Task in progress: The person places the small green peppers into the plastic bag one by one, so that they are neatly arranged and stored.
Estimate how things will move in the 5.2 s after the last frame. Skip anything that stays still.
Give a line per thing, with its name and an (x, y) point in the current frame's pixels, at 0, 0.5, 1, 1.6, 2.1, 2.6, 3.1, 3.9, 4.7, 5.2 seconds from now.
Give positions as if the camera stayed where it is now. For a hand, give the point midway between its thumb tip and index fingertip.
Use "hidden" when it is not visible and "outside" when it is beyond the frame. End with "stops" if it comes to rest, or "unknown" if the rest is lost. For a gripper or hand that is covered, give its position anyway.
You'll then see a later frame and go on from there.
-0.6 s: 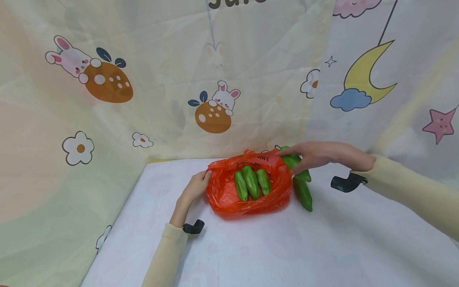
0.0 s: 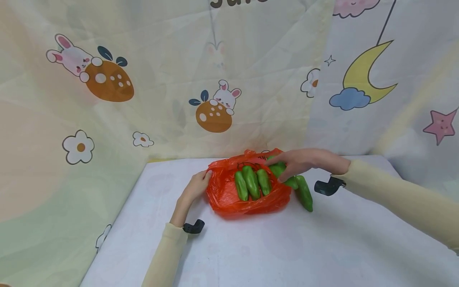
small green pepper: (283, 175) (271, 177) (267, 179) (263, 180) stops
right hand: (274, 174) (263, 178) (259, 179) (257, 179) (256, 179) (256, 178) (259, 179) (267, 173) (288, 169) (304, 177)

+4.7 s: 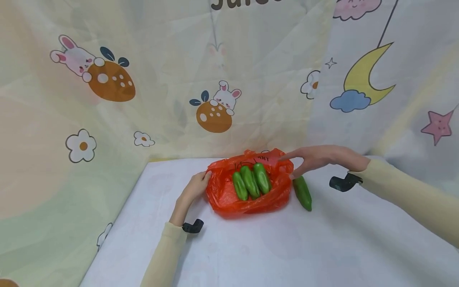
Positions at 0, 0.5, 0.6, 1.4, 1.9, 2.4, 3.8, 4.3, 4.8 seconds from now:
small green pepper: (303, 192) (303, 192) (303, 192) (304, 194) (305, 192) (307, 189) (311, 176) (310, 168) (306, 161)
right hand: (286, 170) (302, 178) (303, 182) (298, 195) (298, 196) (301, 194) (304, 179) (302, 171) (298, 164)

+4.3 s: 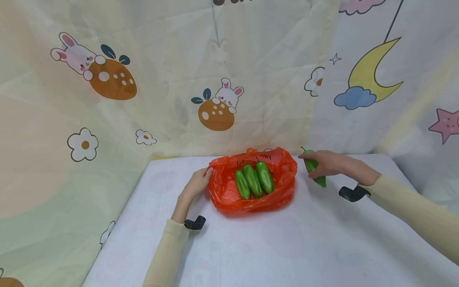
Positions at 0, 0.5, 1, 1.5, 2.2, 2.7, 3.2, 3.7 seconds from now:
small green pepper: (314, 167) (310, 161) (299, 159) (282, 166) (265, 172) (260, 173) (259, 174) (256, 178)
right hand: (306, 169) (301, 162) (289, 161) (273, 168) (258, 174) (254, 176) stops

